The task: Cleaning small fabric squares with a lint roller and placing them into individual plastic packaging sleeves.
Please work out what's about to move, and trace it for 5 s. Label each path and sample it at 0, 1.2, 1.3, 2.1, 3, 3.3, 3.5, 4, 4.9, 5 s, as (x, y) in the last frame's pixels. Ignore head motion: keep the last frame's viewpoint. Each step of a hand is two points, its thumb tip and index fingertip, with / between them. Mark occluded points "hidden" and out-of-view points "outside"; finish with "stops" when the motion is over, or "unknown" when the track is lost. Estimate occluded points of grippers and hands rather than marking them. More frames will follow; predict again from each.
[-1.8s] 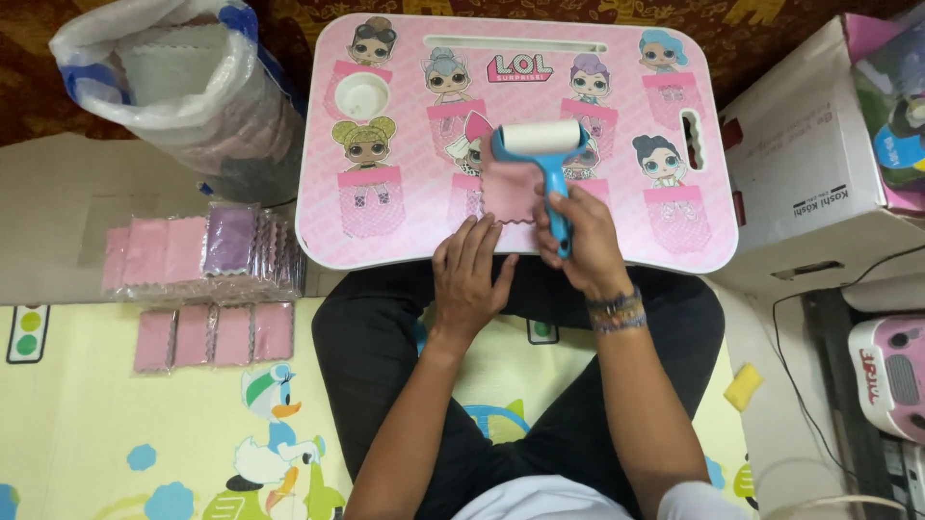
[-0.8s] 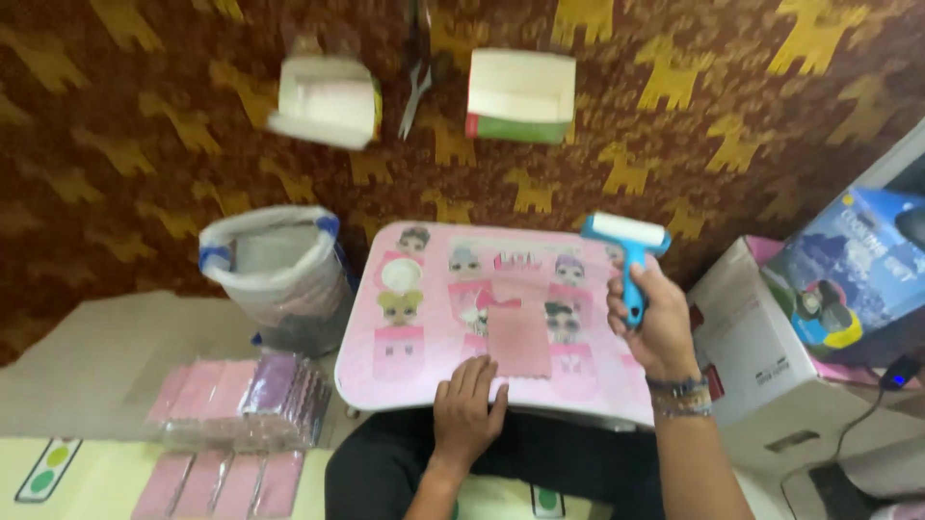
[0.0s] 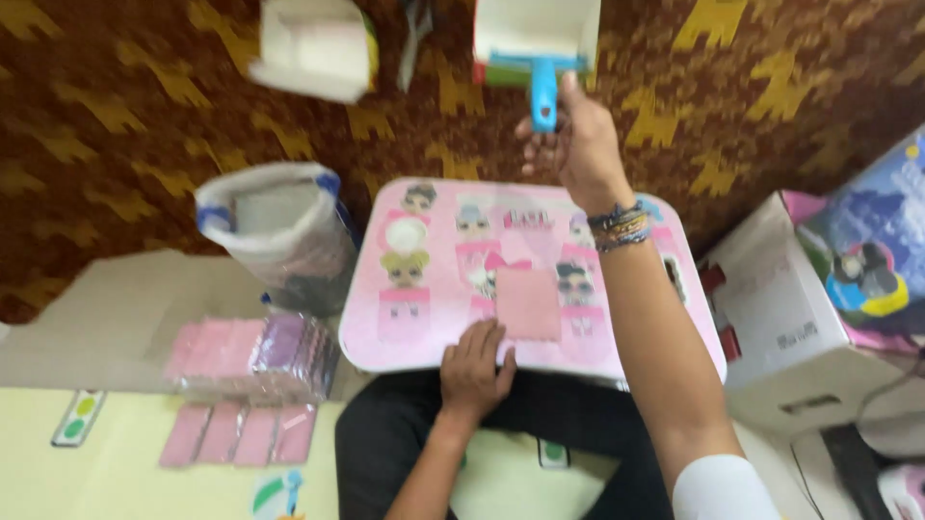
pink fabric square: (528, 303) (529, 327) stops
left hand: (511, 348)/(499, 324) (514, 339)/(499, 345) (513, 335)/(498, 345) (508, 344)/(493, 348) (507, 344)/(497, 321) stops
right hand: (576, 77)/(534, 103) (551, 331)/(554, 308) (550, 324)/(554, 309) (542, 328)/(549, 312) (546, 329)/(556, 315) stops

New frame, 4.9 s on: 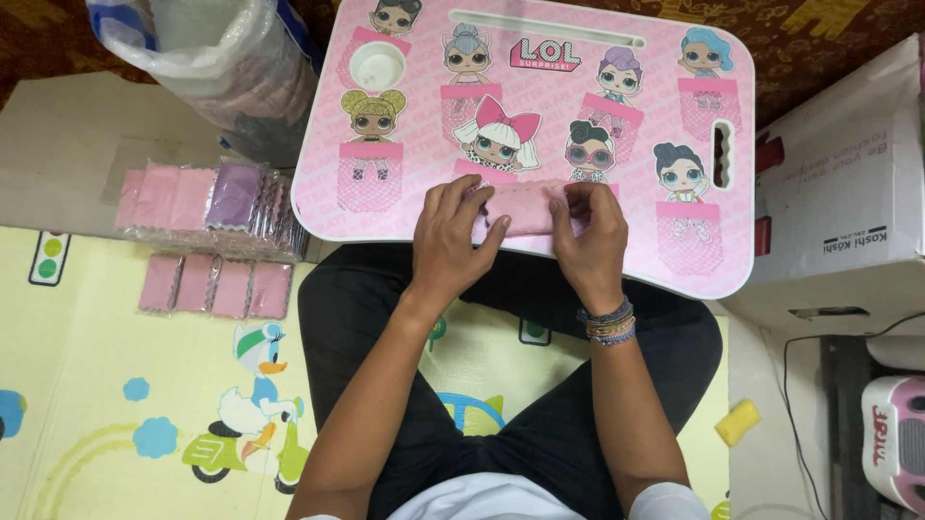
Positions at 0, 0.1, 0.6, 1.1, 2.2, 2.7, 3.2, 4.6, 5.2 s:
pink fabric square: (525, 207) (524, 207) (524, 205) (508, 187) (511, 195) (512, 194) (502, 201) (512, 172) (504, 194)
left hand: (508, 217)/(492, 191) (508, 218)/(492, 191) (509, 218)/(491, 190) (510, 219)/(488, 194) (520, 207)/(499, 215) (516, 202)/(497, 218) (514, 199)/(493, 184) (518, 209)/(517, 168) (509, 211)/(509, 182)
right hand: (554, 202)/(563, 193) (555, 201)/(564, 193) (556, 199)/(565, 190) (557, 180)/(571, 162) (565, 184)/(574, 179) (555, 188)/(562, 178) (546, 188)/(551, 173) (554, 171)/(570, 134) outside

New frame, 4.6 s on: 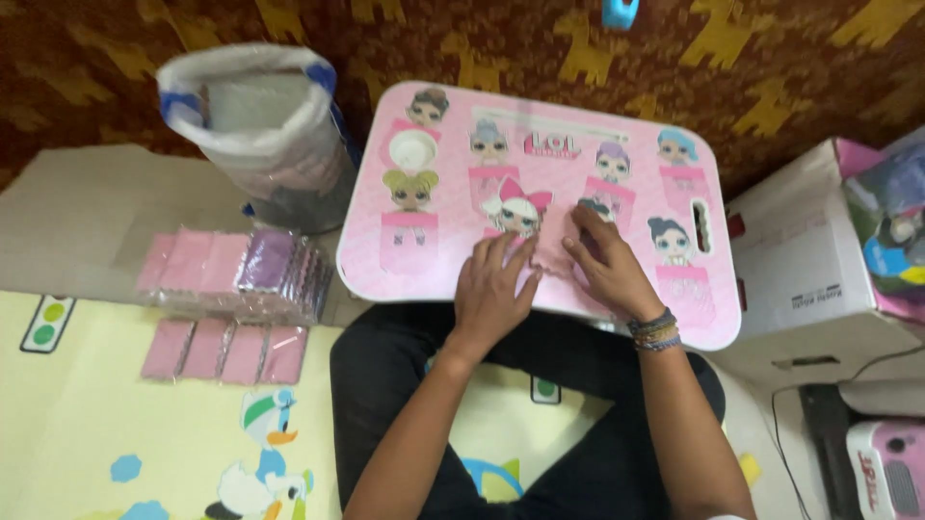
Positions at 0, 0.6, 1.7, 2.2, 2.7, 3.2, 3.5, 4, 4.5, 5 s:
blue lint roller: (620, 10) outside (568, 226) (598, 286) (570, 249) (592, 242) (580, 247) (564, 220) (563, 214) outside
left hand: (537, 275)/(535, 241) (529, 277)/(527, 252) (525, 264)/(511, 239) (521, 256)/(509, 235) (515, 252)/(502, 230) (535, 271)/(511, 237) (553, 309)/(542, 271) stops
right hand: (564, 244)/(572, 215) outside (573, 248)/(580, 232) (612, 319)/(622, 290) (595, 276)/(593, 251) (616, 270)/(618, 242) (599, 274)/(600, 251) (577, 244)/(580, 221) (572, 237)/(574, 228) (737, 16)/outside

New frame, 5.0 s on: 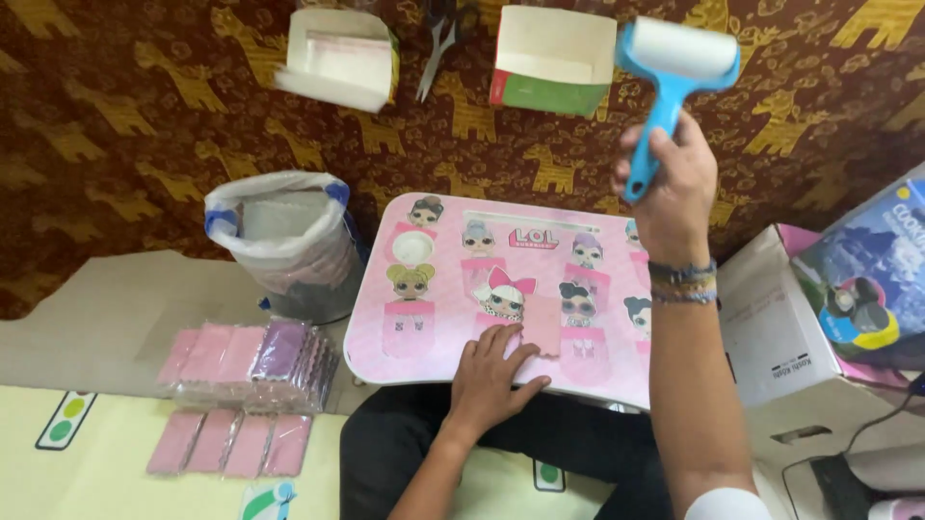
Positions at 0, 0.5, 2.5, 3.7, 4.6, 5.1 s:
blue lint roller: (672, 87) (554, 90) (540, 84) hidden hidden hidden
pink fabric square: (542, 325) (542, 325) (542, 325) (542, 325) (542, 325) (531, 351)
right hand: (658, 135)/(653, 103) (567, 96)/(548, 110) (588, 333)/(590, 329) (547, 356)/(561, 310) (575, 336)/(568, 332) (496, 365)/(512, 336)

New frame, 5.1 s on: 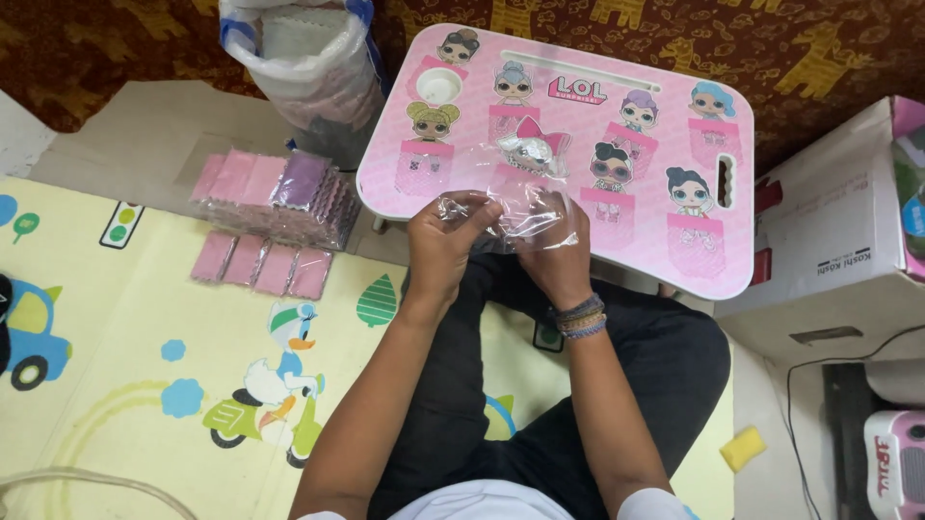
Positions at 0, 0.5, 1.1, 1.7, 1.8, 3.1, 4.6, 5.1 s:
pink fabric square: (546, 220) (636, 196) (617, 178) (590, 189) (589, 189) (588, 216) (556, 215) (554, 225)
clear plastic sleeve: (513, 205) (517, 212) (528, 215) (525, 216) (525, 216) (513, 225) (509, 210) (517, 215)
left hand: (501, 208)/(486, 201) (513, 215)/(499, 202) (515, 223)/(506, 205) (519, 223)/(512, 201) (519, 221)/(514, 200) (503, 207)/(520, 185) (509, 204)/(527, 171) (496, 211)/(532, 179)
right hand: (509, 232)/(530, 202) (636, 209)/(666, 196) (615, 182)/(640, 180) (596, 193)/(621, 183) (593, 195)/(626, 180) (609, 209)/(621, 198) (547, 211)/(567, 184) (567, 211)/(574, 196)

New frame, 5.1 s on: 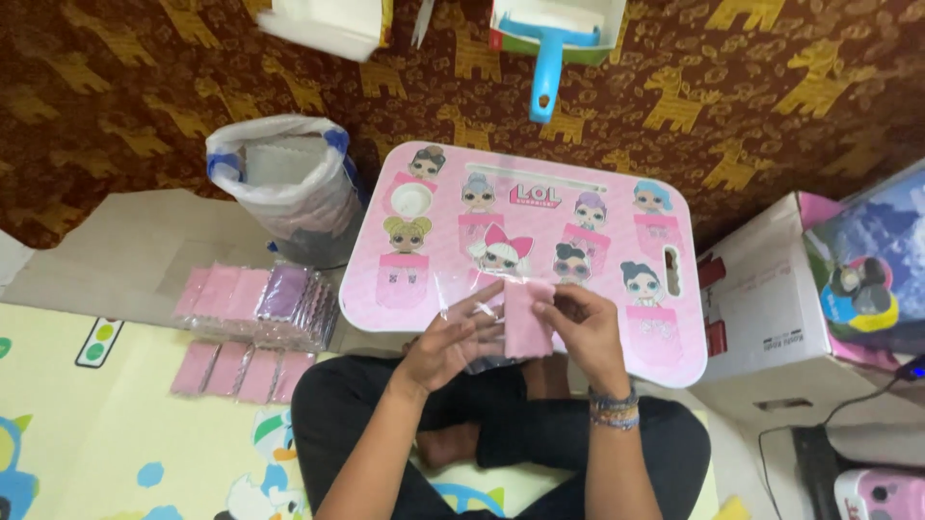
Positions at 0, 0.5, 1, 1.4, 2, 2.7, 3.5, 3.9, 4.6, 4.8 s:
pink fabric square: (528, 318) (532, 317) (521, 326) (493, 326) (494, 304) (502, 312) (506, 313) (495, 310) (490, 314) (498, 328)
clear plastic sleeve: (491, 321) (513, 312) (513, 325) (504, 325) (502, 306) (511, 317) (516, 317) (510, 312) (504, 309) (511, 320)
left hand: (472, 323)/(503, 284) (462, 307)/(517, 284) (445, 317)/(504, 291) (452, 327)/(502, 302) (448, 320)/(491, 284) (480, 335)/(509, 305) (492, 312)/(505, 290) (492, 307)/(507, 304) (487, 311)/(489, 299) (478, 315)/(482, 303)
right hand: (537, 310)/(542, 296) (555, 308)/(554, 302) (538, 316)/(533, 311) (533, 308)/(522, 310) (534, 311)/(538, 301) (523, 332)/(519, 320) (533, 338)/(524, 318) (544, 328)/(543, 307) (532, 317)/(536, 308) (537, 327)/(538, 322)

